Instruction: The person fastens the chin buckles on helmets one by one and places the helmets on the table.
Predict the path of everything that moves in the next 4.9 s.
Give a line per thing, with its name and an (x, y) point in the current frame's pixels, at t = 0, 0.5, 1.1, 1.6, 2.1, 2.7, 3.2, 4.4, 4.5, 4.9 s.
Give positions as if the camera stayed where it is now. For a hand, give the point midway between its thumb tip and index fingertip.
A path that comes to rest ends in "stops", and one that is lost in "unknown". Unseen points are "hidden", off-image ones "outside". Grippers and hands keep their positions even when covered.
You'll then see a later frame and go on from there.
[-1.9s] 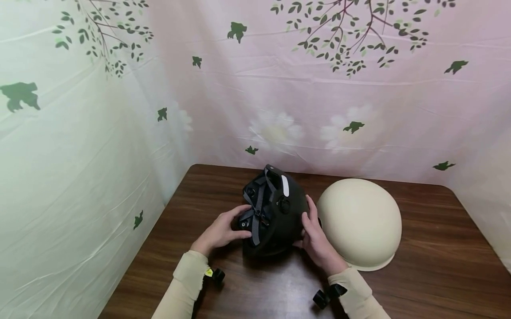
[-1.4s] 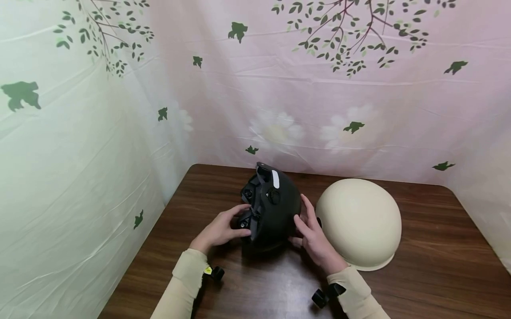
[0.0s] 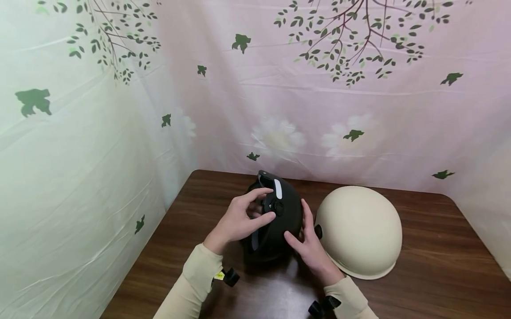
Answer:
left hand: (277, 205) (275, 202) (260, 197) (247, 194) (252, 196) (257, 199) (255, 200) (246, 205) (245, 207) (253, 216)

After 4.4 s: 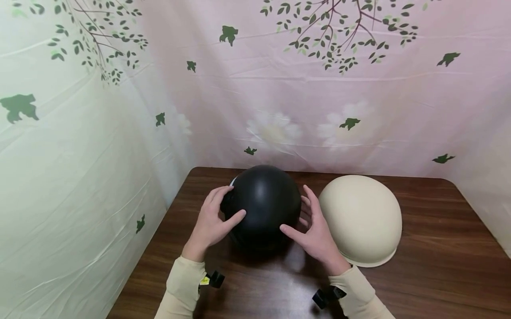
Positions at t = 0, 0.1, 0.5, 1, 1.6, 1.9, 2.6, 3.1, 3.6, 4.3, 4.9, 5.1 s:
black helmet: (263, 208) (263, 212) (265, 219) (266, 219) (270, 218) stops
left hand: (242, 201) (242, 203) (250, 211) (253, 210) (258, 208) (259, 206) (259, 205) (259, 205) (260, 203) (317, 220) (336, 224) (338, 223)
right hand: (298, 206) (298, 206) (292, 211) (287, 209) (287, 209) unknown

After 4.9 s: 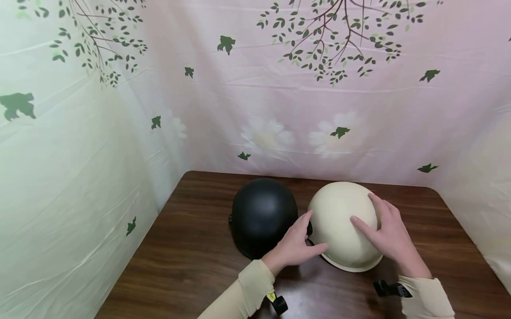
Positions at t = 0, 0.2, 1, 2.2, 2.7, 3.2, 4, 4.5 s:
cream helmet: (347, 226) (346, 226) (347, 225) (351, 223) (353, 221) (354, 218) stops
left hand: (326, 228) (327, 227) (331, 226) (339, 228) (337, 227) (331, 224) (328, 222) (336, 223)
right hand: (368, 206) (369, 207) (364, 214) (377, 214) (386, 210) (389, 209) stops

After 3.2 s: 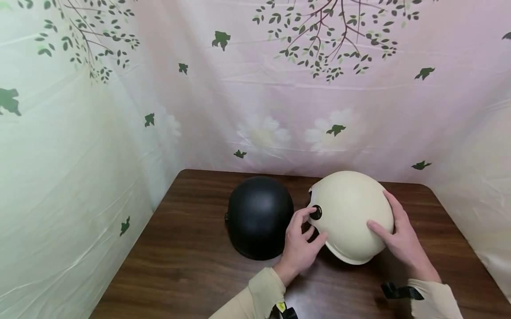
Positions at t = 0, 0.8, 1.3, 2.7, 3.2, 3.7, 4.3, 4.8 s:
left hand: (327, 222) (324, 220) (332, 221) (320, 202) (324, 199) (326, 194) (329, 193) (338, 192)
right hand: (385, 207) (385, 205) (385, 204) (391, 207) (393, 208) (388, 208) (368, 203) (355, 199)

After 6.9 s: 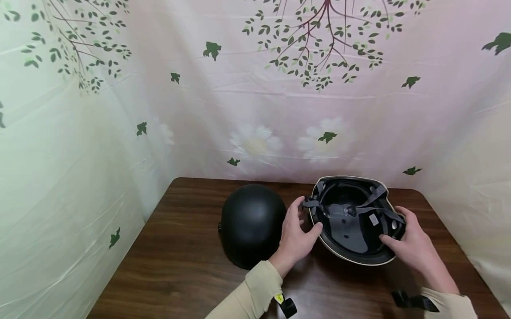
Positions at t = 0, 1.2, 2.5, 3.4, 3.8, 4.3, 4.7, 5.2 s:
left hand: (318, 210) (316, 207) (312, 204) (308, 204) (312, 205) (311, 201) (312, 200) (315, 200)
right hand: (399, 221) (389, 223) (344, 226) (342, 234) (337, 234) (337, 228) (339, 221) (340, 216)

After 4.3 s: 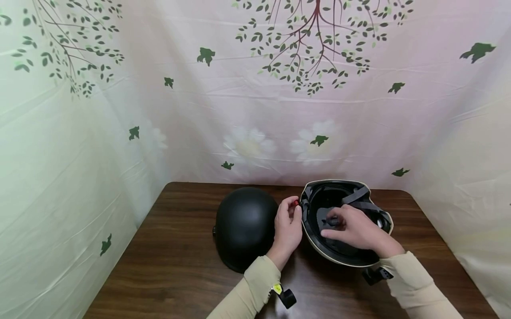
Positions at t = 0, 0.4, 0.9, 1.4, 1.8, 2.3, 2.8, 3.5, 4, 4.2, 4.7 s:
left hand: (304, 202) (305, 202) (308, 201) (312, 200) (317, 201) (318, 203) (318, 197) (322, 203) stops
right hand: (329, 228) (331, 222) (332, 217) (335, 216) (334, 210) (335, 211) (335, 208) (333, 206) (330, 210) stops

